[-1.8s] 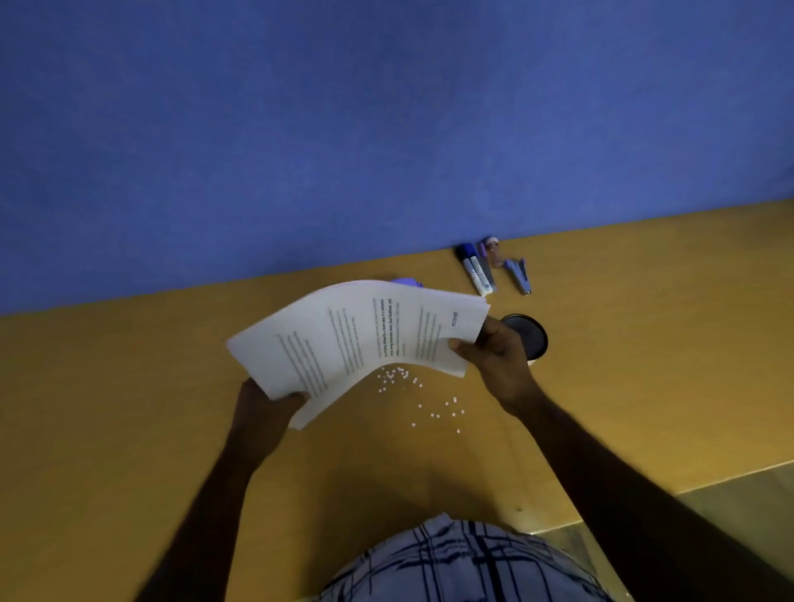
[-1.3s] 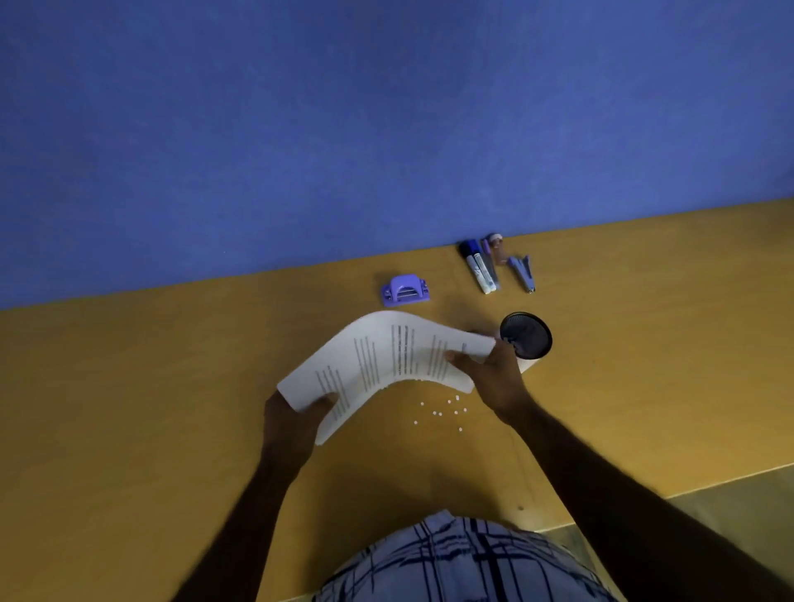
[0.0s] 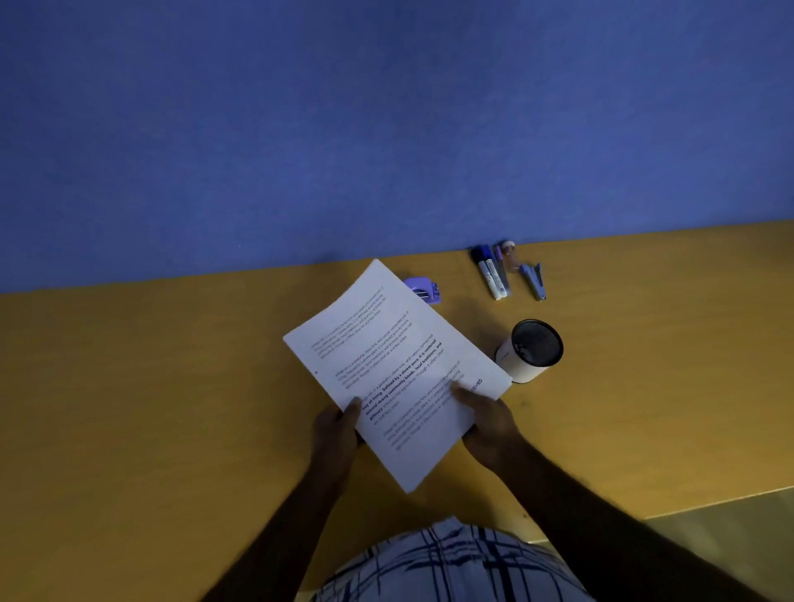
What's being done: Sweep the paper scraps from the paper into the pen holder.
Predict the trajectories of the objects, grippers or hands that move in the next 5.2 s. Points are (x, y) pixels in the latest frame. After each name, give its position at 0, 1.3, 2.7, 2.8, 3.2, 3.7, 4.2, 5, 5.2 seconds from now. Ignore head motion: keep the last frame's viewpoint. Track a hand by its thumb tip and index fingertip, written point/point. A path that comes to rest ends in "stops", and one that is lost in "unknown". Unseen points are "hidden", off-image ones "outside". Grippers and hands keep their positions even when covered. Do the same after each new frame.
stack of printed white paper: (395, 370) (281, 407) stops
small white paper scraps: (432, 395) (432, 395) (432, 395) (422, 381) (424, 380) (407, 375) (408, 375) (391, 383) (398, 388)
left hand: (358, 401)/(367, 397) (238, 410)/(228, 393) (366, 415)/(343, 384) (377, 413)/(353, 385) (393, 405)/(368, 380) (369, 404)/(347, 379) (373, 405)/(350, 382) (374, 408)/(352, 382) (372, 412)/(350, 385)
right hand: (448, 392)/(449, 377) (345, 418)/(349, 419) (429, 421)/(497, 405) (424, 425)/(488, 399) (415, 428)/(470, 391) (406, 394)/(448, 357) (410, 386)/(450, 350) (376, 404)/(385, 361) (367, 412)/(376, 368)

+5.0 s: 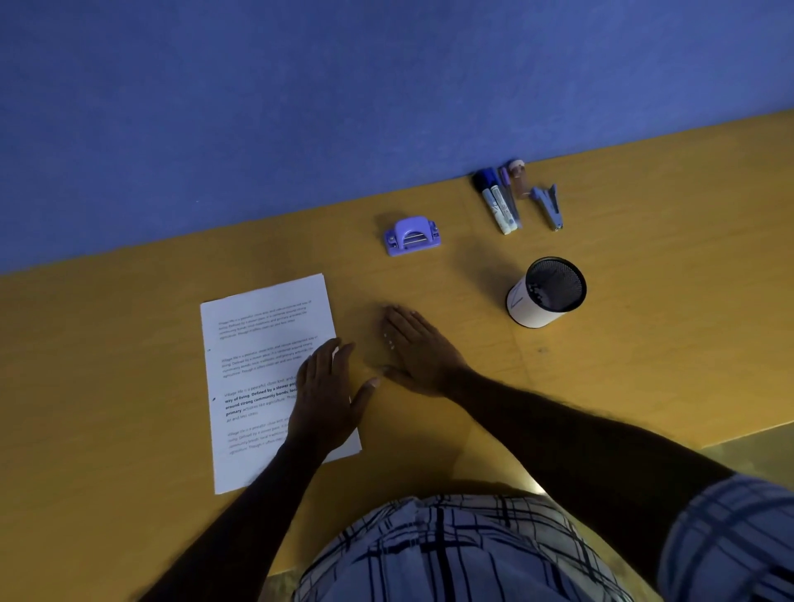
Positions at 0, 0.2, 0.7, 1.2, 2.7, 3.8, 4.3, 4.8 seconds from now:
small white paper scraps: (392, 343) (401, 348) (423, 361) (423, 361) (411, 361) stops
left hand: (375, 378)/(348, 348) (373, 381)/(347, 352) (394, 385)/(370, 353) (398, 398)/(375, 365) (384, 396)/(373, 351) (403, 386)/(392, 351) (403, 381)/(394, 340) (411, 365)/(400, 342)
right hand: (378, 368)/(383, 319) (369, 377)/(374, 327) (425, 396)/(452, 340) (428, 399)/(474, 347) (412, 403)/(430, 346) (424, 364)/(419, 329) (433, 358)/(422, 335) (437, 356)/(435, 347)

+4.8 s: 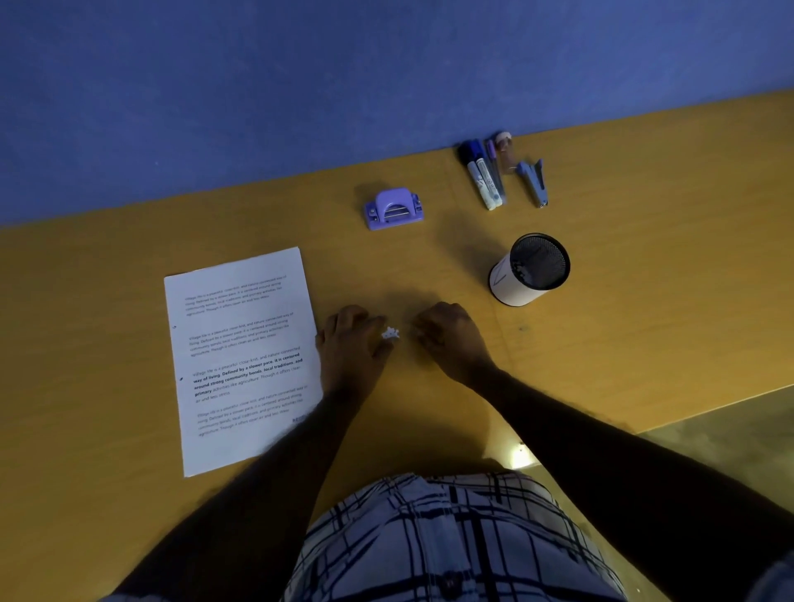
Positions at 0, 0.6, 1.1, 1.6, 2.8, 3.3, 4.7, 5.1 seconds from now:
small white paper scraps: (390, 334) (387, 331) (388, 333) (395, 326) (550, 243) (556, 235) hidden (398, 333)
left hand: (392, 342)/(380, 319) (385, 335)/(380, 323) (385, 339)/(381, 335) (391, 323)/(386, 323) (542, 237)/(550, 227) (551, 226)/(557, 216) (534, 232)/(542, 217) (391, 285)/(400, 278)
right hand: (419, 334)/(416, 324) (393, 333)/(387, 326) (398, 333)/(397, 331) (403, 322)/(399, 328) (572, 245)/(559, 238) (580, 234)/(563, 225) (587, 267)/(570, 245) (529, 319)/(522, 309)

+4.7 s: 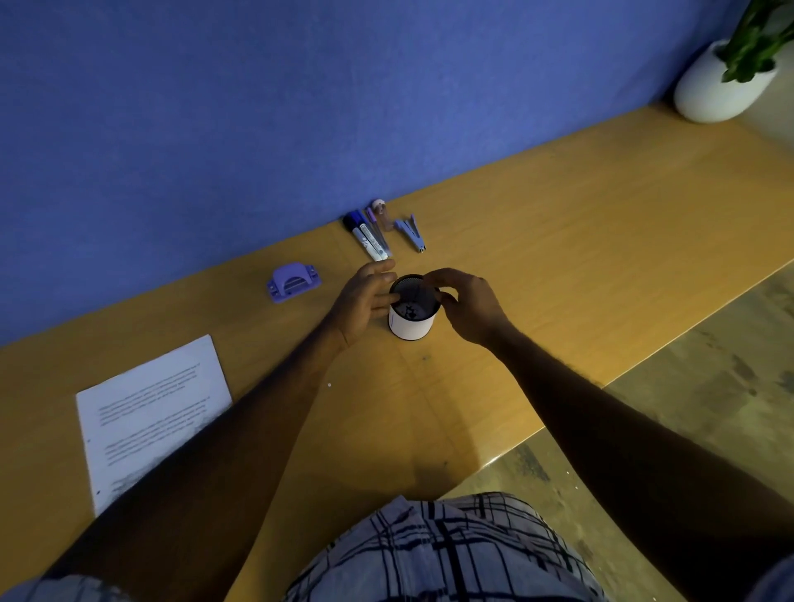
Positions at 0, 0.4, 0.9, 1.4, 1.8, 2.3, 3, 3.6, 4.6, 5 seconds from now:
small white paper scraps: hidden (308, 390) (308, 390) (308, 390) hidden hidden (345, 328) (418, 279) (311, 388) (311, 388)
left hand: (387, 276)/(396, 262) (289, 348)/(299, 340) (318, 430)/(291, 391) (324, 422)/(294, 385) (321, 423)/(299, 385) (319, 416)/(302, 382) (327, 332)/(340, 327) (408, 277)/(407, 276) (295, 401)/(287, 372) (313, 427)/(296, 391)
right hand: (444, 293)/(428, 278) (408, 347)/(403, 341) (359, 418)/(354, 380) (332, 422)/(328, 381) (324, 420)/(315, 382) (324, 412)/(310, 377) (366, 335)/(351, 327) (430, 284)/(424, 281) (367, 353)/(363, 341) (332, 410)/(325, 369)

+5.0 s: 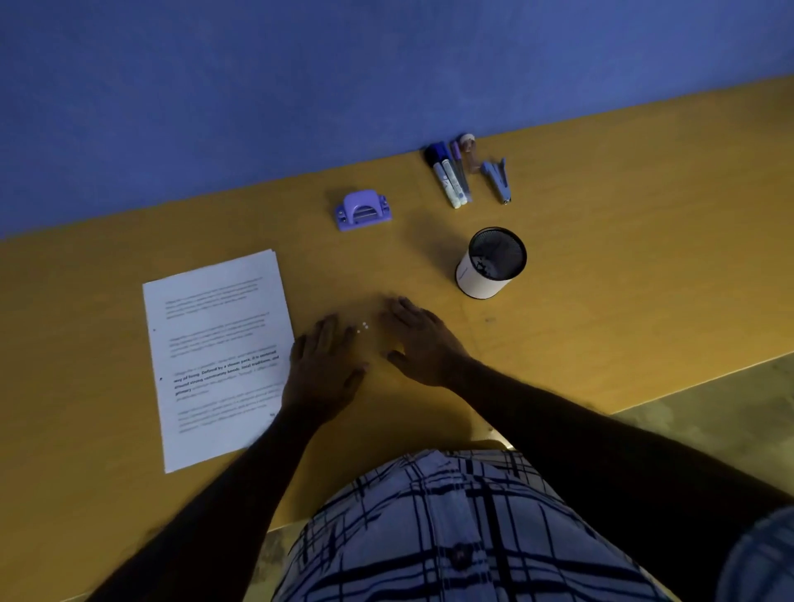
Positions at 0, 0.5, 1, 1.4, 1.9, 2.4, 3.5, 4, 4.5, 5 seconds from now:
left hand: (364, 364)/(351, 325) (368, 369)/(350, 327) (367, 367)/(352, 324) (351, 336)/(344, 315) (353, 332)/(349, 328) (350, 325)/(347, 323) (492, 241)/(495, 232) (480, 242)/(496, 231) (441, 240)/(463, 223) (343, 330)/(339, 315)
right hand: (386, 352)/(384, 309) (373, 360)/(374, 318) (371, 360)/(368, 319) (399, 317)/(387, 306) (429, 299)/(419, 298) (511, 238)/(505, 242) (531, 242)/(517, 233) (532, 248)/(519, 229) (527, 252)/(515, 225) (413, 326)/(408, 296)

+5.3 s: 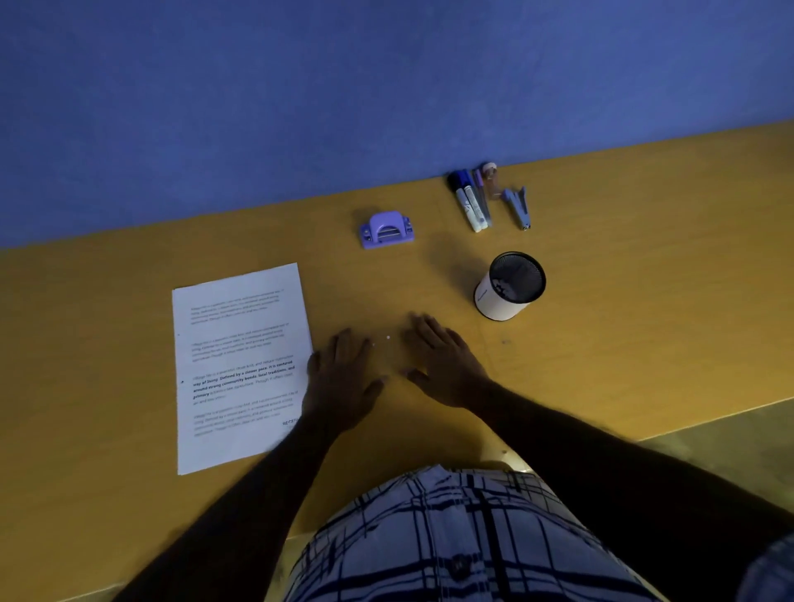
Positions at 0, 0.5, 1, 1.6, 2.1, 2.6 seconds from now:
small white paper scraps: (388, 336) (388, 336) (404, 329) (423, 319) (476, 277) (513, 269)
left hand: (383, 378)/(367, 336) (388, 382)/(368, 338) (386, 380)/(369, 337) (382, 324)/(391, 328) (457, 271)/(472, 275) (512, 255)/(509, 256)
right hand: (405, 371)/(408, 328) (395, 372)/(404, 331) (387, 371)/(388, 331) (430, 330)/(418, 317) (495, 289)/(481, 277) (539, 267)/(535, 264)

